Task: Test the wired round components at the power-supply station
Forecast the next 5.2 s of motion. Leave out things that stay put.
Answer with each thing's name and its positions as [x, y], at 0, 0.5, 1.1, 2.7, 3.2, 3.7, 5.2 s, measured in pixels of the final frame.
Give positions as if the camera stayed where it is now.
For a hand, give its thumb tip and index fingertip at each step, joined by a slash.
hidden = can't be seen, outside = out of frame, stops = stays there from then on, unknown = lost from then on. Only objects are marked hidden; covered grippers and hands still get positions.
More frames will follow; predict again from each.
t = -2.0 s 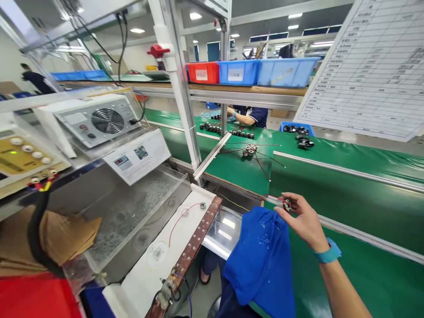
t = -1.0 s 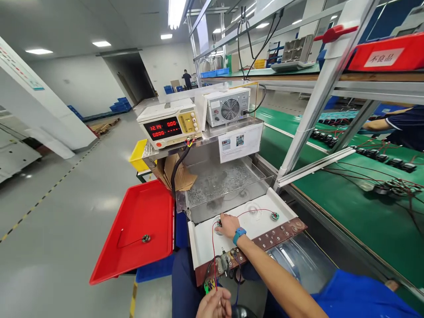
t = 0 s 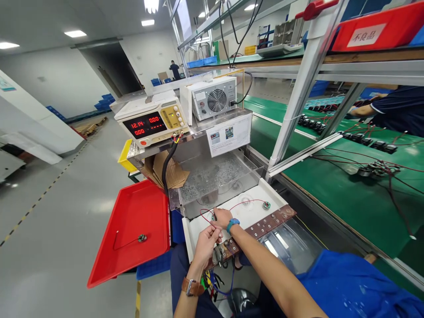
round motor component with red and black wires: [214, 216] [214, 216] [214, 216] [377, 176] hidden hidden hidden
round motor component with red and black wires: hidden hidden hidden hidden outside outside [212, 220]
right hand: [212, 221]/[214, 214] [212, 221]/[215, 213] [212, 221]/[214, 214] [368, 178]/[376, 180] outside outside [218, 216]/[209, 215]

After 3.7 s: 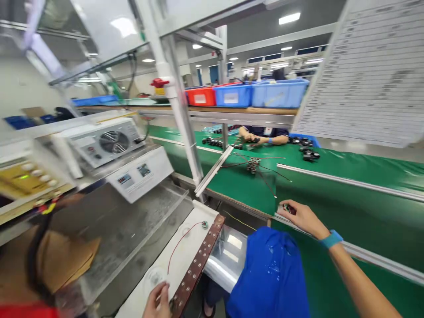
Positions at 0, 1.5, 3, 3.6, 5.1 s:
round motor component with red and black wires: [290, 209] [142, 296] [151, 285] [148, 289] hidden
right hand: [279, 211]/[280, 208] [155, 280]/[142, 288] [156, 288]/[151, 282] [154, 291]/[149, 285] [317, 198]/[319, 192]

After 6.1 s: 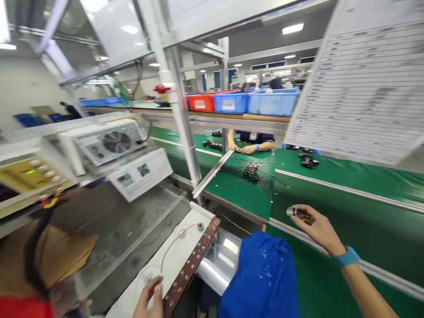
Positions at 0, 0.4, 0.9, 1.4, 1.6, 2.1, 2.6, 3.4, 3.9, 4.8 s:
round motor component with red and black wires: [293, 213] outside [128, 297] [124, 300] [126, 295] [129, 292] [136, 288] [140, 284] [140, 284] [138, 288]
right hand: [292, 218]/[292, 210] outside [146, 282]/[135, 293] [145, 285]/[134, 294] [146, 289]/[138, 281] [142, 295]/[143, 283] [143, 291]/[145, 281] [142, 292]/[145, 281] [142, 293]/[145, 281] [142, 295]/[143, 285]

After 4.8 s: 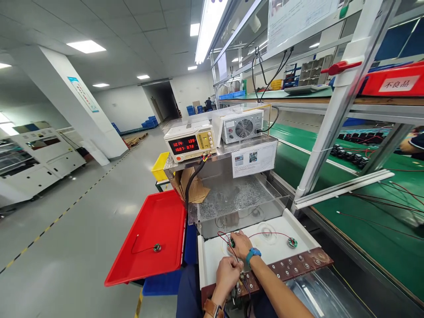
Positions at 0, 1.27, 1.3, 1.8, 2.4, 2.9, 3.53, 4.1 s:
round motor component with red and black wires: hidden hidden hidden hidden outside [232, 242] stops

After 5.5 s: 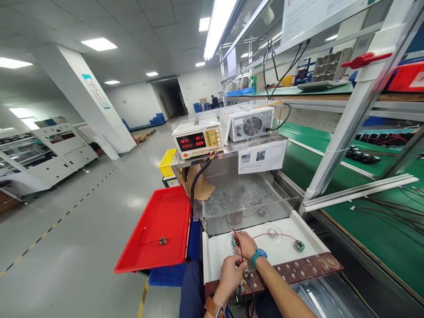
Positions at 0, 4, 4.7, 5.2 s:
round motor component with red and black wires: hidden outside [233, 245] [230, 237]
left hand: [244, 264]/[248, 267] [237, 294]/[225, 249] [195, 242]/[204, 244] [201, 278]/[201, 280]
right hand: [238, 247]/[234, 239] outside/[256, 307] [243, 255]/[239, 249] [237, 244]/[230, 240]

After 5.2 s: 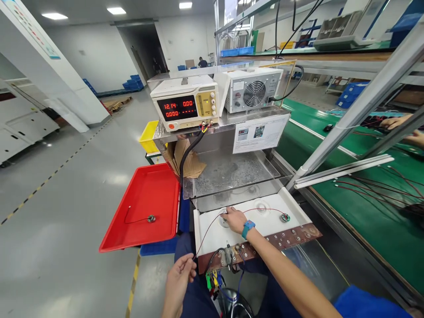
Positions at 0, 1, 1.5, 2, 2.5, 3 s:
left hand: [194, 257]/[194, 256] [242, 238]/[236, 237] [241, 235]/[235, 238] [239, 236]/[235, 238] stops

